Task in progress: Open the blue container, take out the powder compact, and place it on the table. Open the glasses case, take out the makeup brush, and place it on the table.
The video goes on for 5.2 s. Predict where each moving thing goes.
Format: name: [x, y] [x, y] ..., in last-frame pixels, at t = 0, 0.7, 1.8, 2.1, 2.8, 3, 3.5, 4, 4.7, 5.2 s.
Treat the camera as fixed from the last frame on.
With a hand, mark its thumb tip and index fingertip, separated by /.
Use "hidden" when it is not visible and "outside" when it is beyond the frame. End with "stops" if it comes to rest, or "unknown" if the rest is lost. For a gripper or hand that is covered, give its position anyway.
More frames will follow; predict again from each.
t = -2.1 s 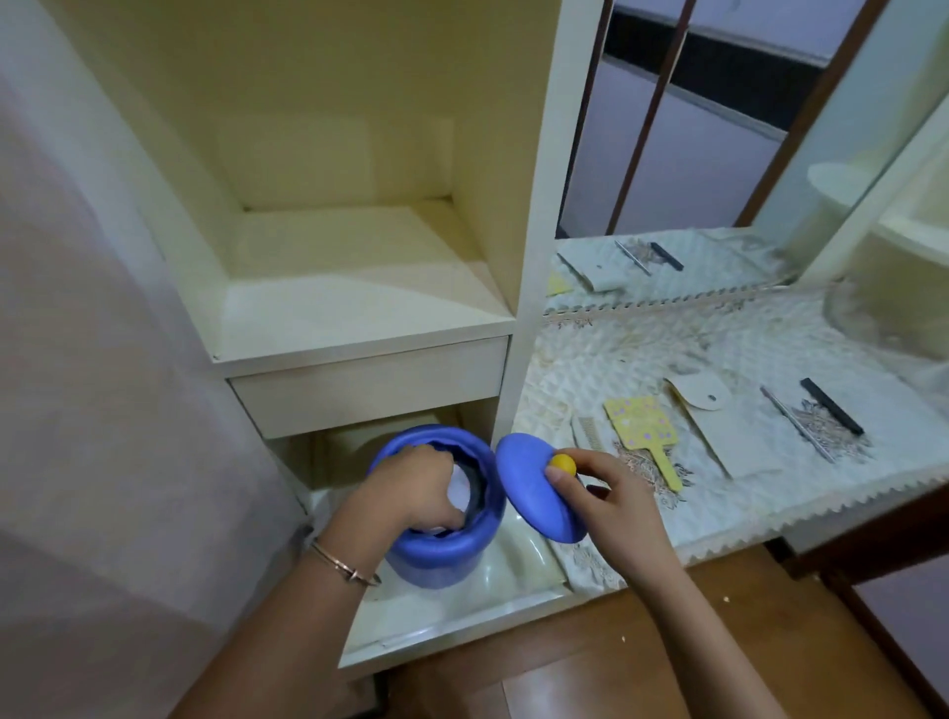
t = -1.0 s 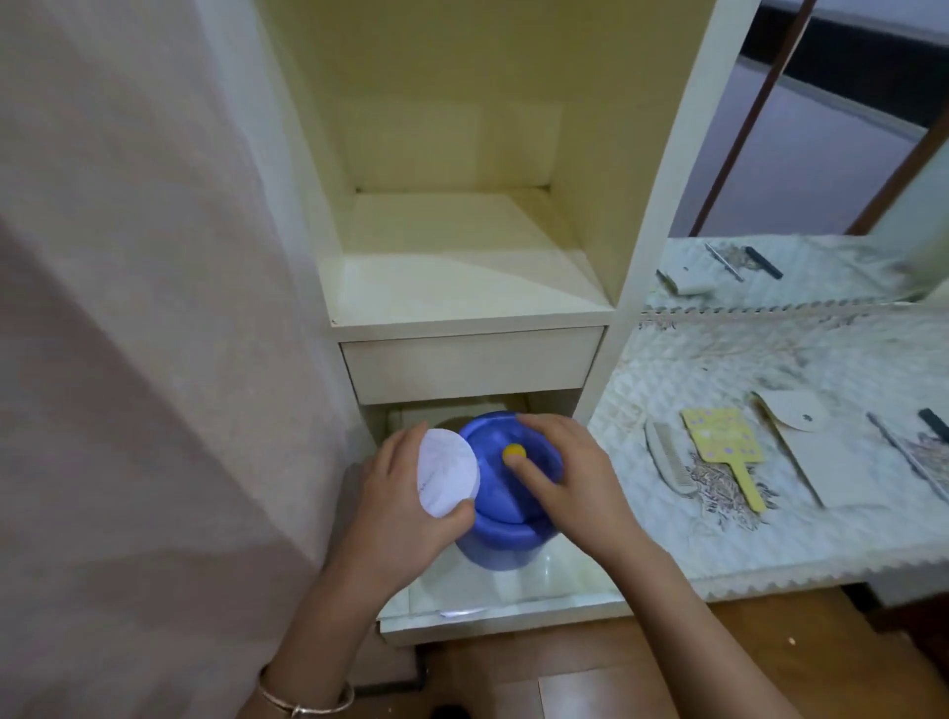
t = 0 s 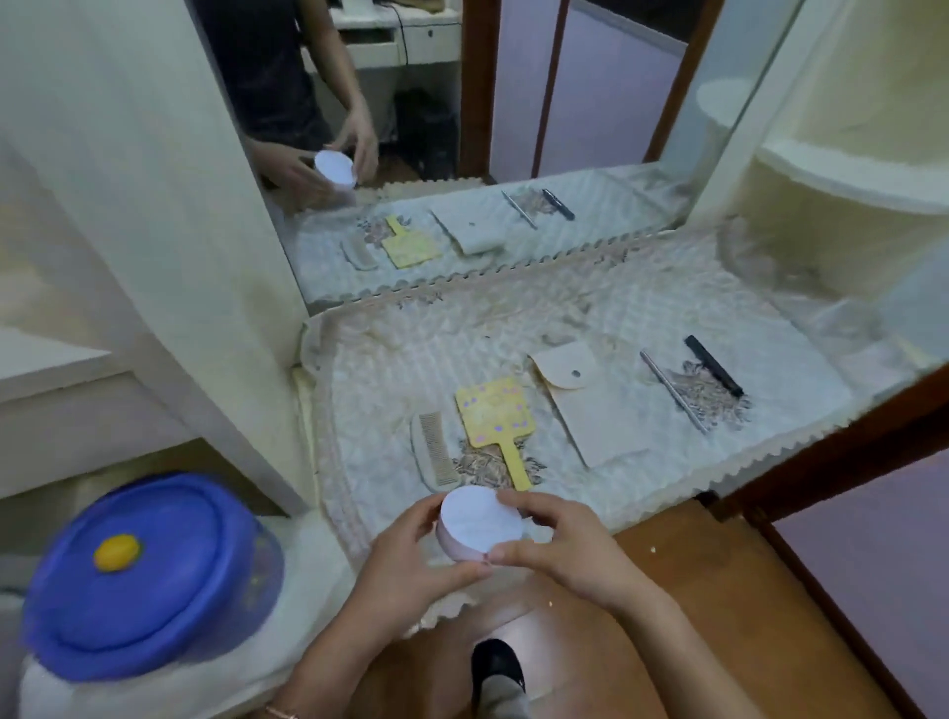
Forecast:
round white powder compact: [480, 522] [445, 525] [405, 477] [409, 471] [445, 456] stops
white comb: [433, 451] [433, 451] [433, 451] [433, 451] [476, 431] [485, 430] stops
yellow hand mirror: [497, 417] [497, 417] [497, 417] [497, 417] [516, 401] [516, 402] [521, 412] [532, 409] [527, 402] [527, 402]
white snap-flap glasses case: [587, 402] [587, 402] [587, 402] [587, 402] [587, 402] [587, 402] [587, 402] [583, 402] [591, 392] [627, 383]
left hand: [495, 572]/[471, 500] [477, 561]/[425, 488] [413, 499]/[372, 447] [421, 494]/[382, 443] [457, 476]/[422, 429] [456, 476]/[419, 431] [465, 483]/[424, 457] [555, 434]/[540, 428] [572, 384]/[525, 363] [642, 341]/[638, 331]
right hand: [485, 550]/[492, 486] [418, 444]/[455, 470] [405, 403]/[407, 422] [442, 457]/[432, 446] [478, 443]/[485, 458] [505, 448]/[501, 437] [533, 448]/[520, 446] [584, 376]/[569, 368] [583, 343]/[584, 356] [611, 247]/[613, 241]

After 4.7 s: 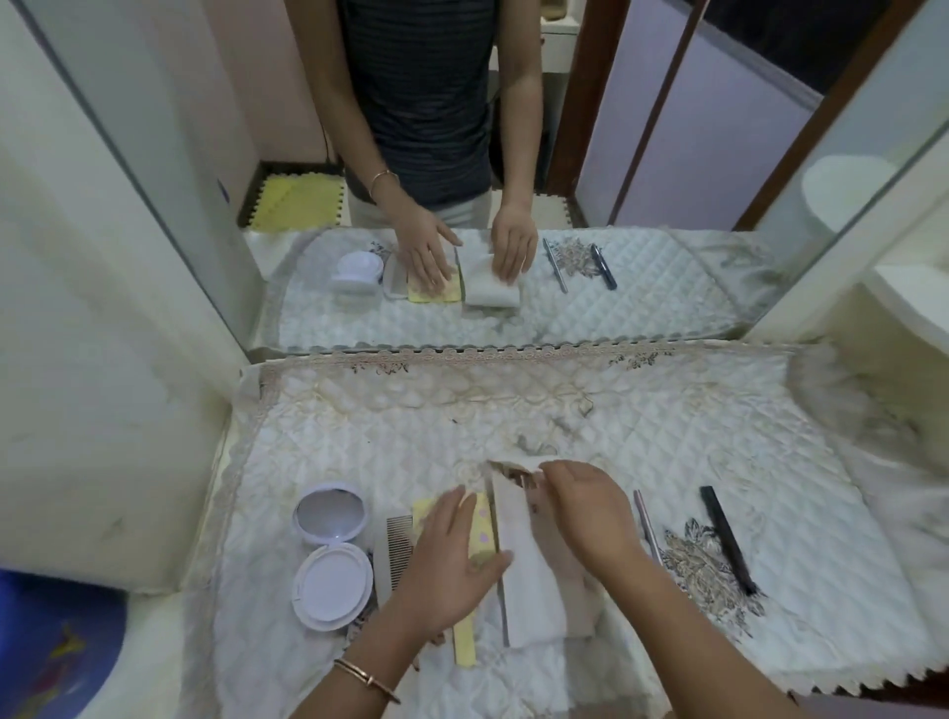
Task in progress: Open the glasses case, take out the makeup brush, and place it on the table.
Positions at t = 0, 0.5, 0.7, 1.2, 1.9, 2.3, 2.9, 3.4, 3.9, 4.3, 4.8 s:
white snap-flap glasses case: [540, 554] [558, 595] [547, 607] [499, 617] [481, 633] [434, 689] [480, 645] [446, 655] [590, 617] [590, 598] [578, 578]
silver makeup brush with flat tip: hidden hidden hidden hidden [597, 537] [503, 551] stops
silver makeup brush with fluffy tip: hidden hidden hidden hidden [610, 544] [514, 575] [528, 556] stops
slim silver makeup brush: hidden hidden hidden hidden [458, 491] [409, 527] [597, 450] [527, 560] [521, 586] stops
left hand: [511, 542]/[475, 484] [595, 547]/[602, 521] [575, 533]/[583, 519] [522, 499]/[542, 512] [453, 536]/[475, 555] [392, 585]/[418, 597] [458, 550]/[474, 554] [415, 564]/[434, 568] [562, 520]/[579, 534] [607, 536]/[595, 515] [617, 602]/[563, 506]
right hand: [548, 489]/[549, 501] [598, 396]/[608, 384] [592, 428]/[596, 432] [537, 532]/[547, 515] [606, 473]/[622, 469] [507, 494]/[503, 470] [594, 436]/[600, 454] [529, 526]/[542, 521] [635, 539]/[622, 539] [616, 549]/[614, 513] [618, 520]/[615, 499]

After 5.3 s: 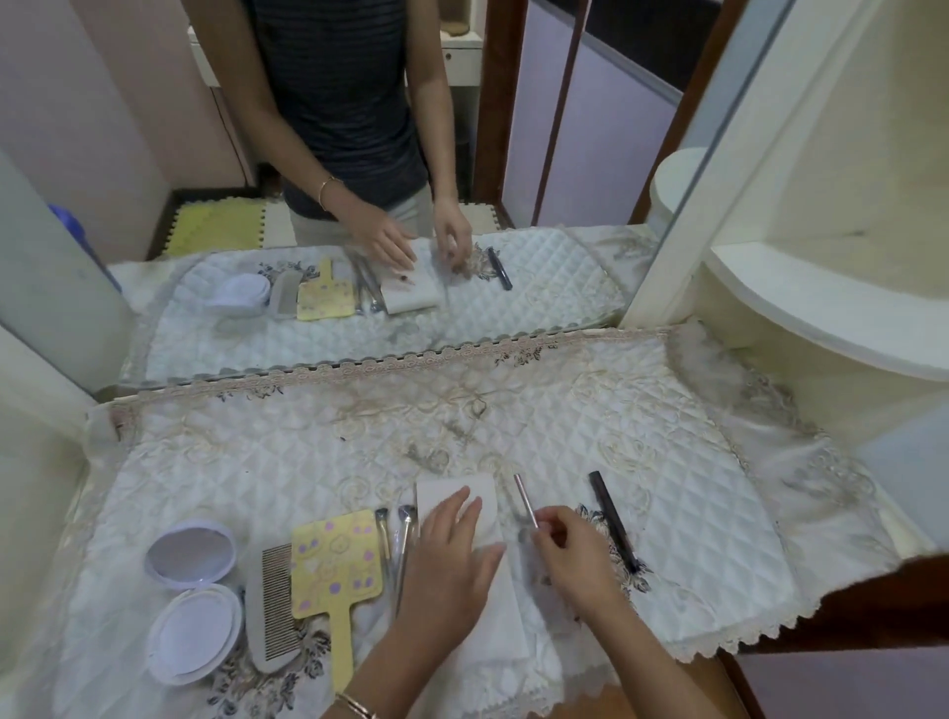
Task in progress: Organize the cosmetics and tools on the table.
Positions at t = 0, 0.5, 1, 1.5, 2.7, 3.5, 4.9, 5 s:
white snap-flap glasses case: [470, 571] [467, 567] [467, 567] [467, 567] [467, 567] [467, 567] [485, 568] [502, 567]
thin silver cosmetic pencil: [535, 526] [631, 506] [659, 529] [575, 542] hidden [622, 529] [673, 540] [673, 540]
small silver pencil cap: hidden [563, 475] [550, 529] hidden hidden [539, 541] stops
black cosmetic pen: [614, 522] [614, 522] [614, 522] [618, 525] [664, 509] [618, 533] [584, 534] [590, 526]
short black pen cap: hidden hidden hidden hidden [767, 531] [739, 521] stops
left hand: [504, 532]/[476, 495] [551, 462]/[556, 459] [543, 505]/[544, 504] [539, 523]/[534, 523] [608, 506]/[600, 509] [581, 540]/[565, 531] [536, 572]/[494, 536] [552, 574]/[509, 537]
right hand: [530, 527]/[522, 523] [584, 508]/[584, 510] [615, 494]/[625, 490] [597, 508]/[611, 493] [656, 487]/[650, 478] [619, 531]/[613, 500] [577, 545]/[558, 507] [581, 536]/[566, 497]

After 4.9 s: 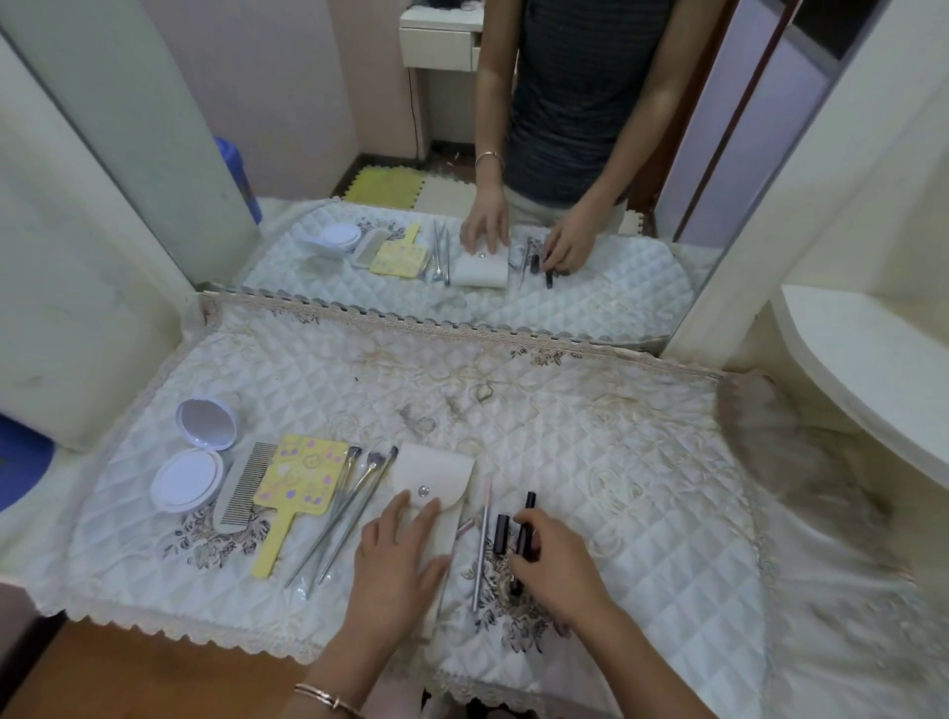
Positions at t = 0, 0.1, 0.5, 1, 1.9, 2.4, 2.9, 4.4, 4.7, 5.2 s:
white snap-flap glasses case: [414, 531] [428, 536] [434, 538] [417, 532] [488, 541] stops
silver makeup brush with fluffy tip: [334, 517] [334, 517] [334, 517] [334, 517] [334, 517] [334, 517] [334, 517] [334, 517] [334, 517] [313, 498]
slim silver makeup brush: [357, 513] [357, 513] [357, 513] [357, 513] [357, 513] [357, 513] [357, 513] [357, 513] [357, 513] [332, 505]
thin silver cosmetic pencil: [482, 544] [482, 544] [482, 544] [482, 544] [482, 544] [532, 521] [534, 530] [533, 550] stops
small silver pencil cap: [464, 526] [464, 526] [464, 526] [464, 526] hidden hidden [521, 531] hidden hidden hidden
black cosmetic pen: [523, 543] [532, 538] [569, 521] [565, 525] [561, 533] [561, 547] [551, 542] [563, 540] stops
short black pen cap: [501, 535] [501, 535] [501, 535] [539, 543] [535, 535] [543, 540] [539, 537] [549, 540] stops
left hand: [449, 552]/[434, 506] [462, 561]/[446, 512] [477, 575]/[437, 495] [448, 571]/[421, 491] [503, 531]/[495, 524] [535, 518]/[527, 520] [538, 534]/[522, 511] [444, 535]/[432, 501] [332, 534]/[339, 527] [327, 515]/[323, 502]
right hand: [507, 548]/[509, 506] [515, 542]/[520, 500] [511, 543]/[523, 487] [528, 555]/[542, 513] [534, 548]/[543, 549] [560, 544]/[566, 515] [555, 536]/[558, 507] [560, 535]/[563, 506] [406, 524]/[409, 506] [355, 511]/[364, 496]

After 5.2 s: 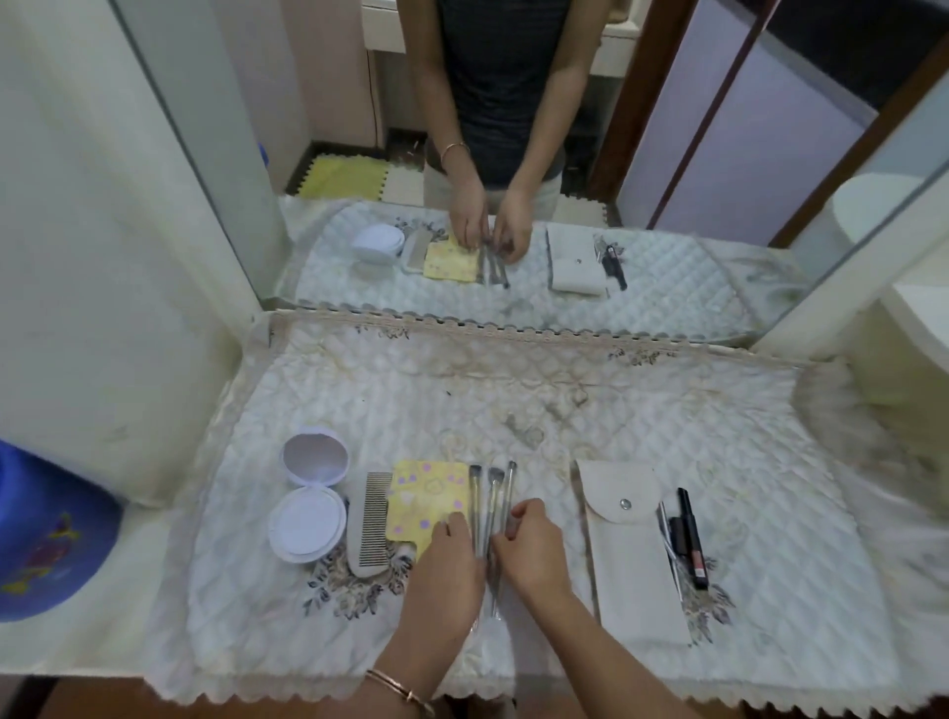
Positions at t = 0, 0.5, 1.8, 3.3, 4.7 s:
white comb: [369, 523] [369, 523] [369, 523] [373, 505] [440, 521]
yellow hand mirror: [429, 504] [429, 504] [429, 504] [428, 509] [499, 525]
silver makeup brush with flat tip: [476, 531] [505, 530] [535, 551] [548, 545] [548, 545]
silver makeup brush with fluffy tip: [489, 529] [514, 529] [564, 547] stops
slim silver makeup brush: [503, 534] [576, 532] [580, 546] stops
left hand: [479, 543]/[467, 530] [504, 548]/[505, 556] [527, 551]/[540, 566] [377, 598]/[392, 570] [457, 544]/[448, 492]
right hand: [503, 535]/[511, 518] [576, 536]/[575, 537] [565, 534]/[560, 548] [456, 499]/[469, 484] [478, 556]/[480, 543]

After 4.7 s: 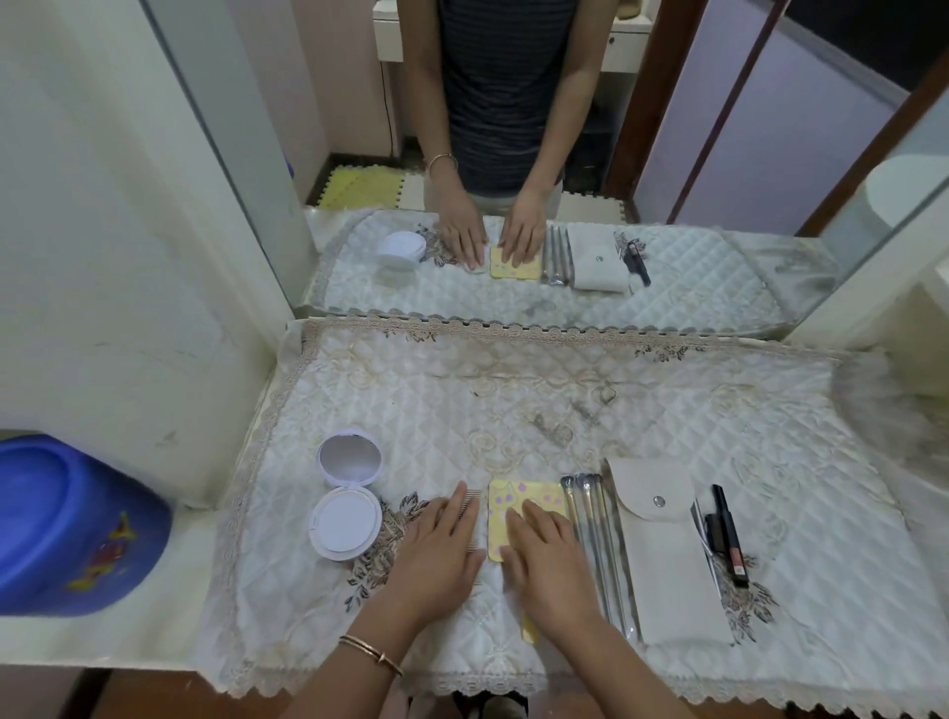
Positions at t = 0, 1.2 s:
round white powder compact: [346, 520] [407, 527]
white comb: [469, 519] [463, 540]
left hand: [486, 541]/[475, 490] [437, 561]/[393, 499]
right hand: [508, 552]/[508, 539] [598, 550]/[591, 532]

